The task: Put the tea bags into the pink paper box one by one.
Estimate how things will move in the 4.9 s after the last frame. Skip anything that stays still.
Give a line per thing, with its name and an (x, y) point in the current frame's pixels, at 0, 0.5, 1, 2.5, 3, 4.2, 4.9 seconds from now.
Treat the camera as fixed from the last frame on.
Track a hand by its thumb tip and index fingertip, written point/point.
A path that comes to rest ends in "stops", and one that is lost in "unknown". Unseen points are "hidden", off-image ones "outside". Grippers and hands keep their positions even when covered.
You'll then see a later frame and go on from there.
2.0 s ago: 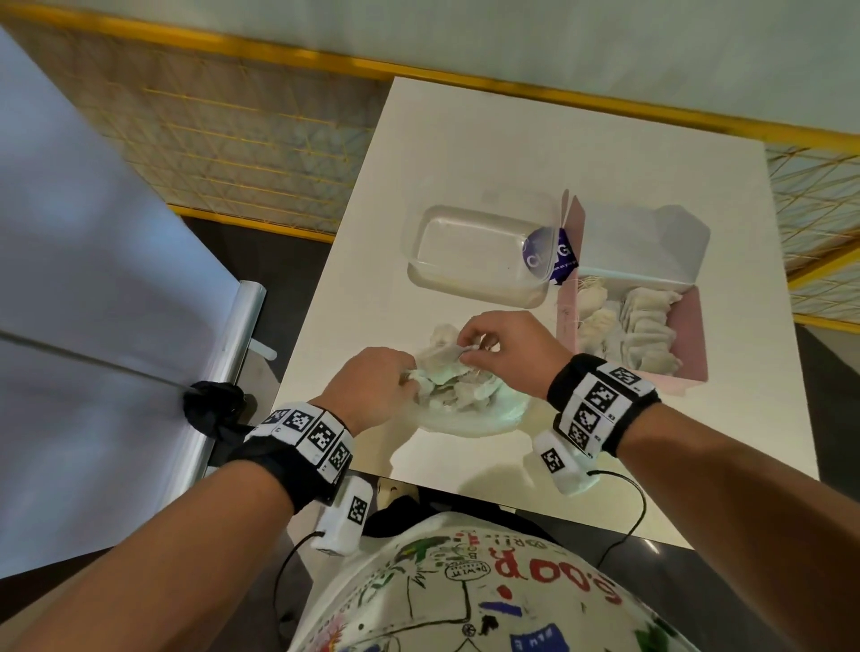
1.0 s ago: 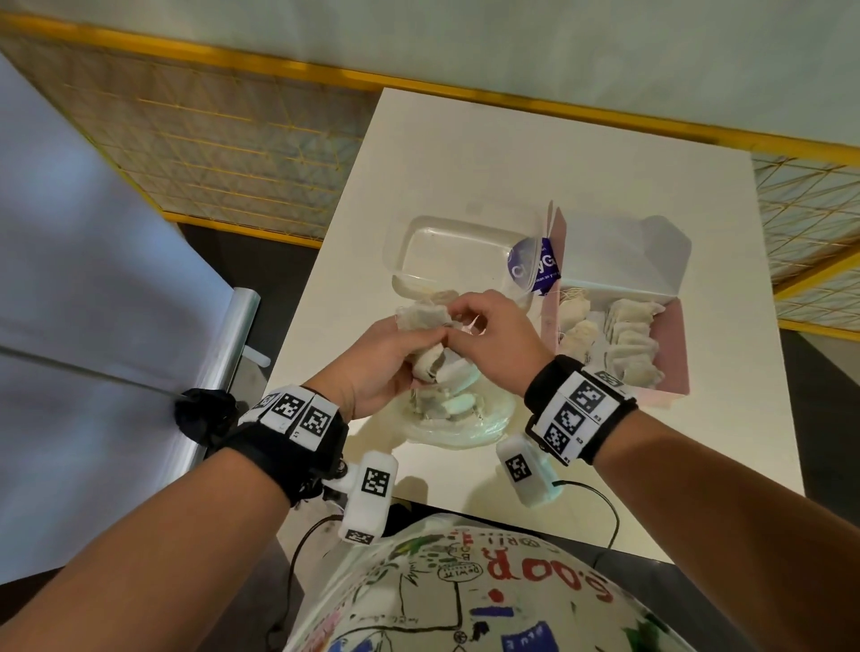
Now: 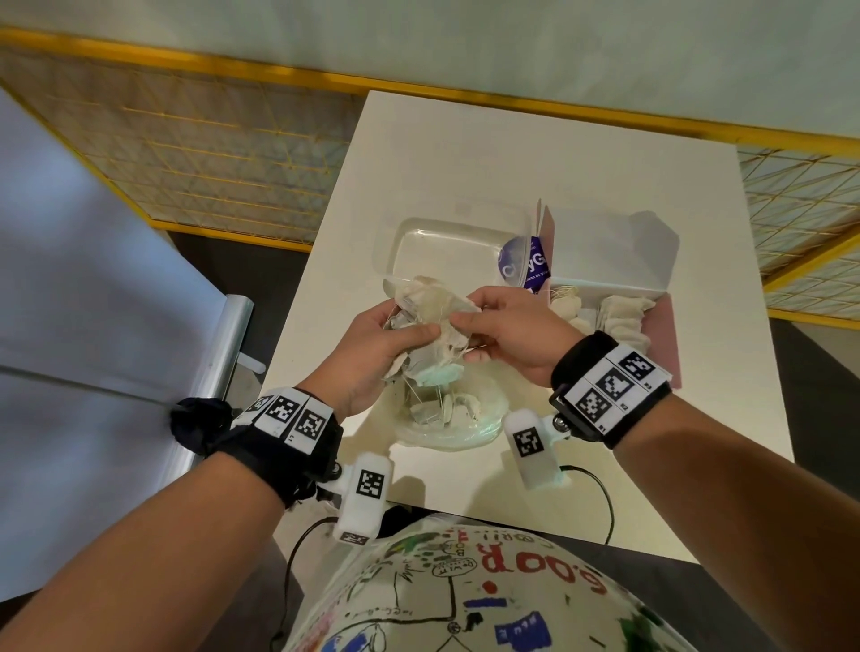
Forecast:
bunch of white tea bags: (427, 327) (415, 324) (403, 307) (434, 354) (441, 370) (397, 362) (415, 349)
white tea bag: (438, 309) (480, 310) (452, 332) (611, 355) hidden hidden hidden
left hand: (438, 333)/(437, 309) (421, 348)/(425, 314) (435, 340)/(430, 311) (450, 370)/(450, 353) (451, 387)/(459, 363) (414, 374)/(433, 340) (449, 344)/(449, 337)
right hand: (451, 320)/(453, 317) (490, 315)/(482, 311) (452, 339)/(454, 317) (624, 354)/(624, 352) (443, 342)/(440, 314) (431, 324)/(431, 316) (442, 316)/(443, 297)

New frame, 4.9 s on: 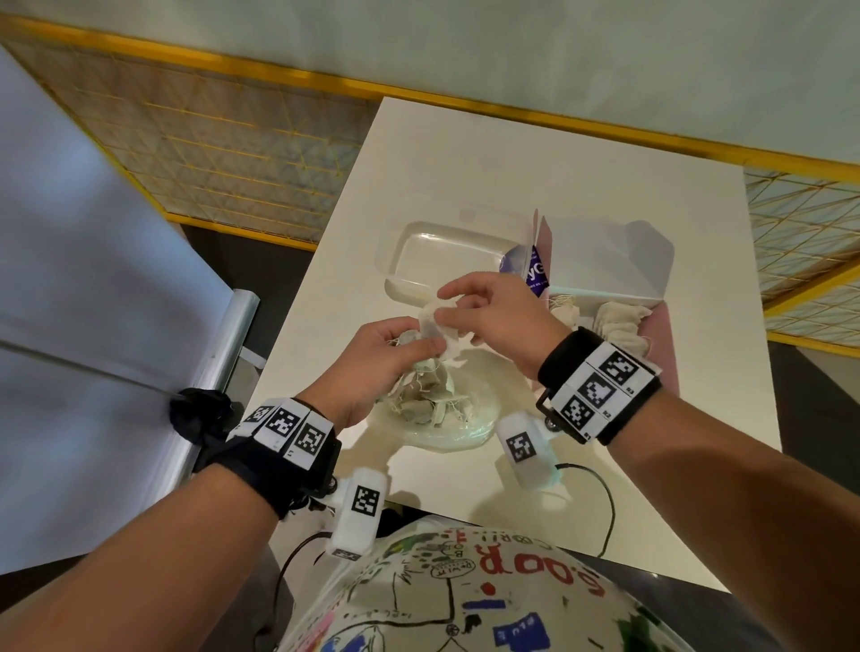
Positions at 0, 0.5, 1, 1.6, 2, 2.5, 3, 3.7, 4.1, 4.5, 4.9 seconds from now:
bunch of white tea bags: (410, 347) (419, 367) (413, 375) (414, 376) (414, 376) (408, 382) (411, 383) (381, 363) (401, 343) (395, 377) (390, 384)
white tea bag: (437, 323) (556, 286) (570, 362) (562, 359) (558, 353) (571, 333) hidden hidden hidden hidden hidden
white tea bag: hidden hidden hidden hidden hidden hidden (430, 351) (434, 323) (448, 329) (429, 334) (423, 336)
left hand: (443, 344)/(444, 338) (442, 370)/(444, 376) (434, 378)/(434, 379) (431, 376)/(431, 381) (434, 375)/(432, 384) (406, 364)/(432, 360) (408, 373)/(434, 342) (394, 332)/(413, 327) (417, 345)/(417, 327) (432, 348)/(437, 352) (415, 321)/(451, 353)
right hand: (437, 316)/(440, 297) (566, 274)/(563, 274) (583, 361)/(579, 361) (569, 382)/(567, 348) (569, 347)/(565, 338) (561, 344)/(570, 332) (426, 349)/(435, 343) (435, 317)/(444, 299) (465, 315)/(448, 321) (420, 333)/(437, 336) (411, 335)/(438, 335)

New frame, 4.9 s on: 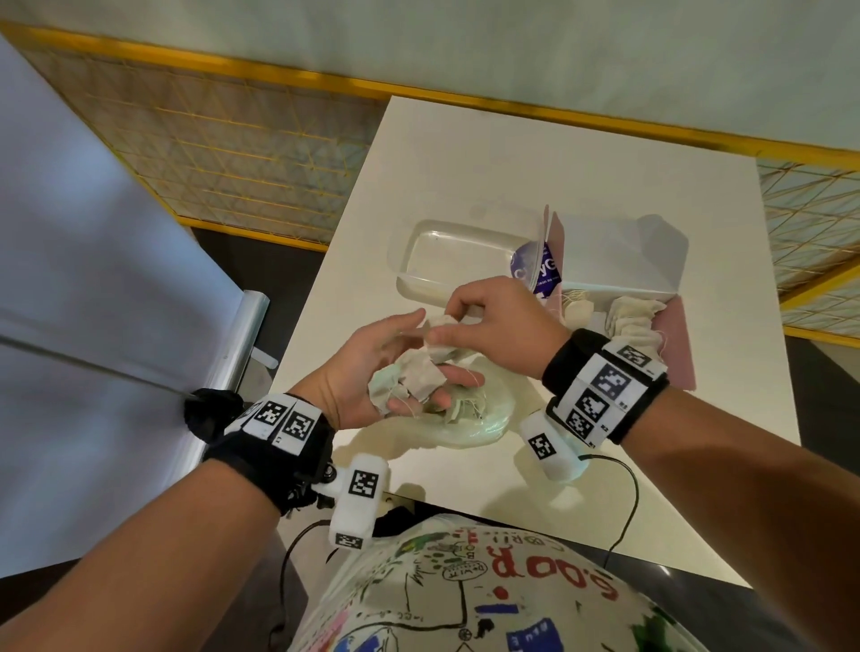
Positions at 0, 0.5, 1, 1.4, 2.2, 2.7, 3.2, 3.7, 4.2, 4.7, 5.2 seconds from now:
bunch of white tea bags: (407, 380) (403, 353) (411, 345) (418, 345) (450, 355) hidden hidden hidden hidden hidden hidden
white tea bag: (439, 332) (471, 326) (437, 362) (454, 343) (478, 321) (609, 348) (579, 351) hidden hidden hidden hidden
white tea bag: hidden hidden hidden hidden hidden (433, 355) (439, 360) (447, 365) (501, 344) (598, 332) hidden
left hand: (431, 318)/(467, 349) (409, 324)/(421, 328) (409, 321)/(407, 336) (421, 345)/(426, 331) (471, 351)/(472, 350) (448, 364)/(456, 361) (455, 368)/(460, 365) (457, 384)/(465, 365) (499, 356)/(501, 340) (469, 355)/(466, 342) (430, 382)/(442, 361)
right hand: (427, 332)/(454, 331) (485, 320)/(468, 315) (448, 345)/(456, 338) (452, 345)/(448, 323) (482, 322)/(496, 307) (602, 353)/(606, 351) (581, 347)/(575, 341) (576, 346)/(575, 347) (512, 336)/(515, 325) (596, 332)/(596, 330) (568, 335)/(574, 336)

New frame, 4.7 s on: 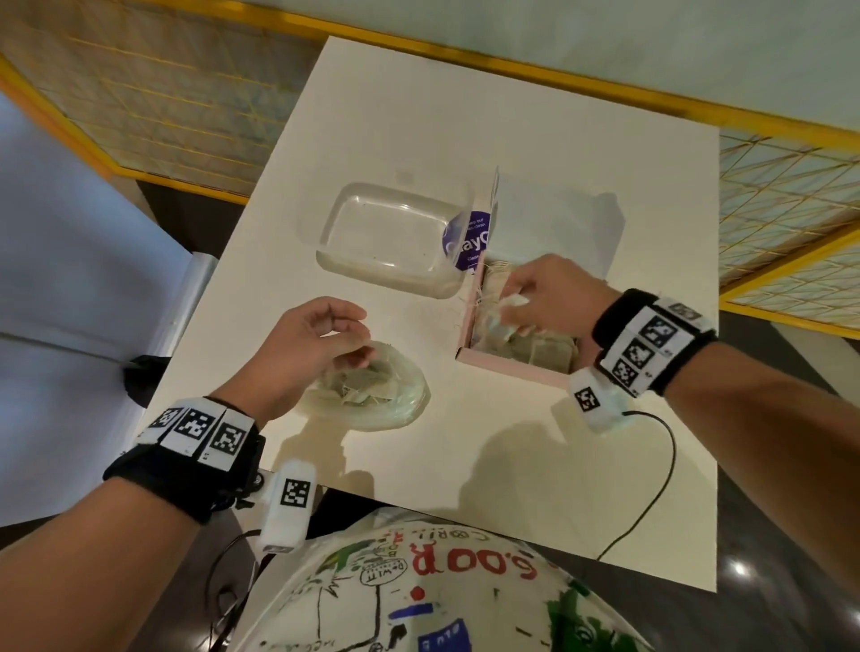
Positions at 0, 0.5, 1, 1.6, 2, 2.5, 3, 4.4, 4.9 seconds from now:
bunch of white tea bags: hidden hidden (364, 363) (368, 328) (368, 342) (327, 294) (322, 299) (338, 309) (335, 303)
left hand: (364, 336)/(363, 322) (326, 364)/(338, 342) (343, 388)/(354, 379) (339, 358)/(333, 351) (334, 368)/(323, 368) (329, 294)/(351, 287) (329, 321)/(344, 291) (340, 325)/(349, 300) (347, 326)/(351, 298)
right hand: (506, 315)/(505, 313) (483, 316)/(490, 317) (376, 365)/(385, 357) (368, 346)/(376, 343) (369, 365)/(365, 351) (320, 329)/(321, 299) (337, 295)/(340, 292) (335, 293)/(349, 300) (338, 294)/(354, 294)

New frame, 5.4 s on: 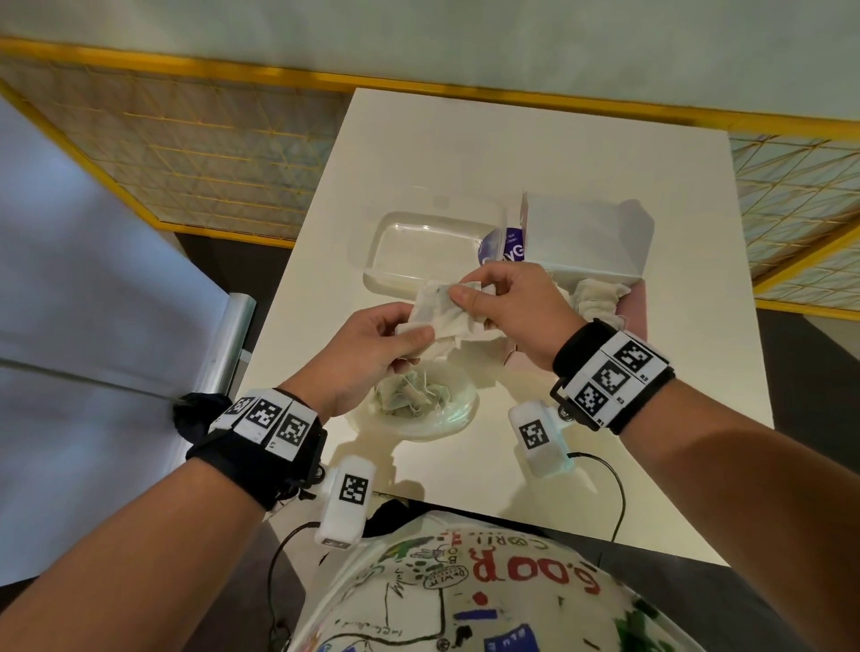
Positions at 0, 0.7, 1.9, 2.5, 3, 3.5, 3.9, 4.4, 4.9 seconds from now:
bunch of white tea bags: (427, 331) (416, 349) (421, 342) (433, 344) hidden hidden hidden hidden hidden
white tea bag: (450, 307) (602, 335) hidden hidden hidden hidden hidden hidden hidden
white tea bag: hidden hidden hidden (438, 329) (579, 310) hidden hidden hidden hidden
white tea bag: hidden hidden hidden hidden (409, 364) (416, 367) (443, 346) (567, 338) (540, 347)
left hand: (430, 333)/(437, 328) (417, 354)/(423, 347) (423, 349)/(428, 346) (430, 354)/(436, 352) (408, 362)/(420, 354) (415, 363)/(417, 362) (438, 350)/(437, 345) (397, 373)/(399, 363) (380, 380)/(387, 371)
right hand: (455, 289)/(458, 292) (599, 344)/(596, 329) (606, 336)/(595, 319) (464, 311)/(470, 302) (578, 305)/(577, 298) (605, 343)/(607, 346) (451, 347)/(462, 340) (571, 340)/(575, 340) (546, 336)/(550, 338)

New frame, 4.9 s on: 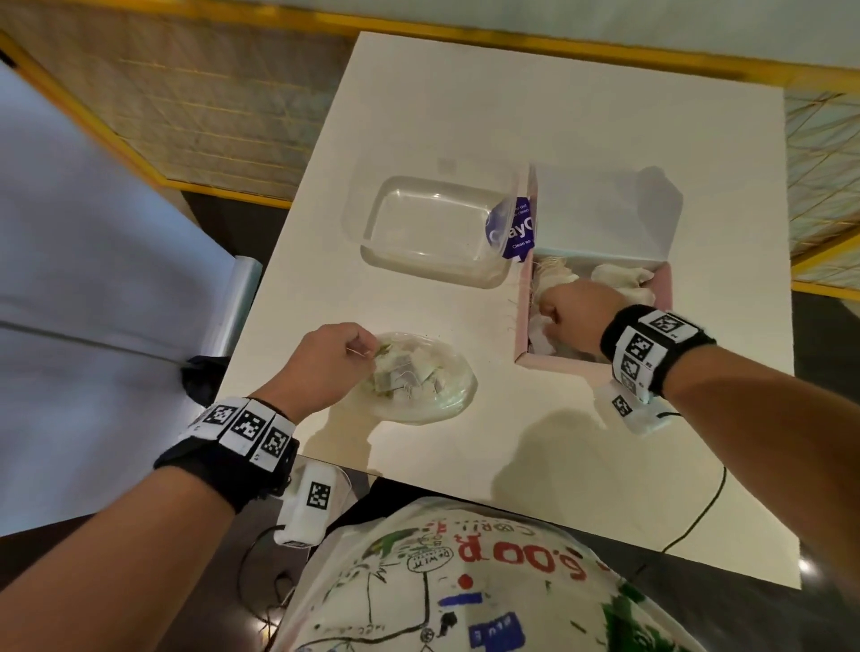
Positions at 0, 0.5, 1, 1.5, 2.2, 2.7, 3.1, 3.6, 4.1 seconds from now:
bunch of white tea bags: hidden hidden (415, 364) (373, 296) (374, 319) (355, 301) (359, 313) (374, 297) (430, 295)
white tea bag: hidden hidden hidden hidden hidden (374, 286) (343, 257) (436, 275) (489, 304)
left hand: (370, 361)/(377, 352) (425, 379)/(380, 349) (406, 378)/(408, 359) (388, 310)/(397, 293) (379, 341)/(389, 307) (356, 293)/(375, 286) (373, 291)/(385, 298) (398, 307)/(400, 282) (465, 332)/(464, 280)
right hand: (550, 321)/(555, 324) (422, 372)/(421, 373) (446, 385)/(440, 369) (391, 342)/(382, 320) (389, 339)/(389, 301) (373, 310)/(378, 294) (343, 275)/(347, 267) (436, 296)/(427, 256) (473, 306)/(465, 294)

